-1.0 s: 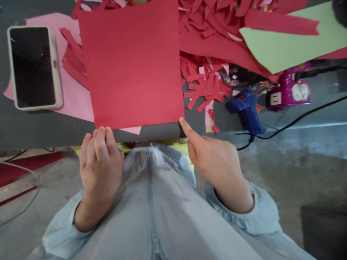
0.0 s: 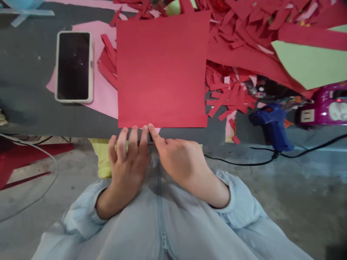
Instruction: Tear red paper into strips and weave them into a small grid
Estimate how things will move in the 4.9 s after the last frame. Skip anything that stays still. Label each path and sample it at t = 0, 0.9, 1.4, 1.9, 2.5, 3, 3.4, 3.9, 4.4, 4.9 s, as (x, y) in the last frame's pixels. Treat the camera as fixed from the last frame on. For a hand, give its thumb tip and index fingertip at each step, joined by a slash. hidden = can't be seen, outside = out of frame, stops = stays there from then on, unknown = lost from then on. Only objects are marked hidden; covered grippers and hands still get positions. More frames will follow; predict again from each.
large red paper sheet: (163, 71) (161, 76) (161, 75) (162, 70) (161, 68) (162, 71) (160, 75) (159, 78) (157, 78) (157, 75)
left hand: (143, 147)/(147, 129) (129, 148)/(129, 129) (128, 146)/(130, 126) (127, 146)/(131, 123) (126, 145)/(128, 125) (126, 145)/(129, 124) (127, 146)/(127, 128) (127, 146)/(129, 128) (127, 150)/(123, 131) (140, 151)/(140, 129)
right hand: (166, 145)/(151, 127) (157, 147)/(141, 128) (162, 149)/(145, 128) (186, 147)/(176, 126) (206, 147)/(199, 126) (218, 137)/(200, 126) (147, 123)/(148, 120) (148, 122)/(147, 122) (150, 124)/(139, 122) (150, 127)/(140, 128)

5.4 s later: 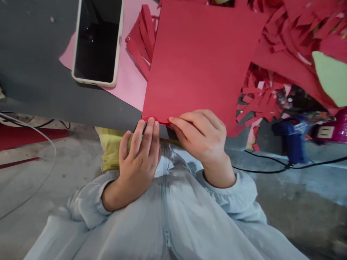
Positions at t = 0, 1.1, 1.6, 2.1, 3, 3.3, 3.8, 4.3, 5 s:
left hand: (157, 146)/(162, 122) (160, 143)/(164, 123) (160, 145)/(159, 125) (158, 144)/(158, 123) (151, 142)/(165, 120) (151, 143)/(167, 121) (150, 144)/(168, 122) (150, 144)/(164, 121) (148, 141)/(157, 122)
right hand: (176, 127)/(167, 122) (182, 125)/(170, 124) (170, 124)/(160, 120) (169, 126)/(165, 127) (181, 128)/(176, 128) (180, 128)/(176, 129) (180, 127)/(175, 126) (180, 128)/(174, 127) (171, 129)/(164, 123)

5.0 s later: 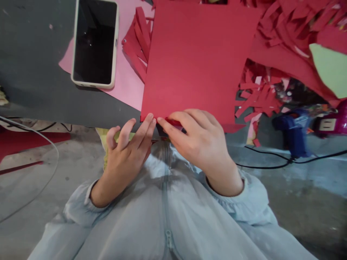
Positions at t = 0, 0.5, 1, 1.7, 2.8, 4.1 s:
large red paper sheet: (197, 64) (194, 63) (198, 66) (207, 60) (207, 57) (194, 66)
left hand: (148, 141)/(155, 121) (151, 143)/(155, 123) (150, 138)/(158, 121) (183, 142)/(202, 116) (195, 134)/(211, 130) (200, 145)/(208, 135)
right hand: (170, 127)/(163, 121) (164, 129)/(159, 120) (182, 126)/(175, 120) (217, 128)/(210, 127) (225, 129)/(216, 133) (226, 135)/(218, 130)

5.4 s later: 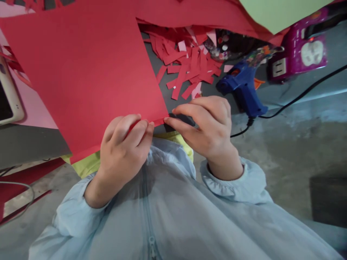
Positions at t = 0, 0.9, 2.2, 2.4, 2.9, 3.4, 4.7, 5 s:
large red paper sheet: (95, 76) (95, 75) (92, 77) (92, 78) (86, 85) (88, 82) (96, 77) (96, 77)
left hand: (150, 131)/(154, 131) (148, 136)/(155, 127) (142, 147)/(144, 130) (136, 150)/(140, 134) (127, 144)/(136, 140) (131, 142)/(133, 144) (128, 146)/(133, 135) (124, 143)/(136, 136)
right hand: (172, 118)/(169, 122) (158, 142)/(156, 123) (163, 136)/(162, 119) (163, 137)/(163, 119) (153, 129)/(150, 130) (152, 131)/(149, 132) (149, 141)/(142, 128) (148, 140)/(138, 128)

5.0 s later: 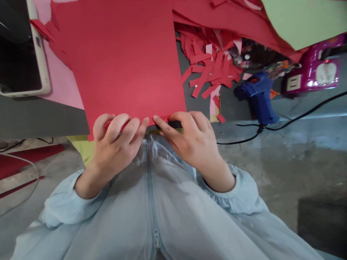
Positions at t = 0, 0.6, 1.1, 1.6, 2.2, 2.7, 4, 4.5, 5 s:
left hand: (139, 131)/(153, 125) (141, 134)/(152, 127) (143, 135)/(150, 127) (140, 137)/(155, 123) (139, 136)/(153, 125) (138, 130)/(152, 121) (157, 137)/(152, 118) (146, 141)/(141, 122) (116, 146)/(123, 129)
right hand: (162, 131)/(155, 118) (155, 137)/(154, 119) (169, 134)/(169, 114) (181, 130)/(180, 111) (185, 118)/(181, 109) (185, 115)/(181, 119) (161, 135)/(159, 113) (163, 134)/(160, 115) (150, 127)/(143, 122)

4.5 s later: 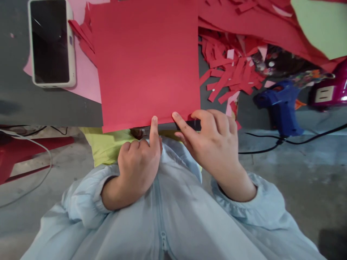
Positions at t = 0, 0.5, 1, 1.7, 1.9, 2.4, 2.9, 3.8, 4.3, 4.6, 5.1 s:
large red paper sheet: (149, 61) (145, 58) (139, 60) (142, 61) (141, 60) (141, 59) (137, 61) (128, 66) stops
left hand: (157, 138)/(154, 120) (128, 141)/(136, 124) (127, 131)/(135, 129) (128, 131)/(131, 131) (127, 131)/(132, 129) (123, 130)/(123, 119) (113, 124)/(117, 123) (111, 143)/(114, 132) (116, 137)/(114, 122) (113, 137)/(110, 122) (113, 141)/(112, 125)
right hand: (174, 133)/(174, 114) (163, 125)/(156, 119) (151, 125)/(146, 126) (154, 126)/(149, 127) (153, 125)/(150, 127) (147, 123)/(146, 124) (123, 121)/(125, 128) (122, 123)/(124, 128) (117, 118)/(124, 121) (123, 118)/(119, 121) (120, 123)/(121, 124)

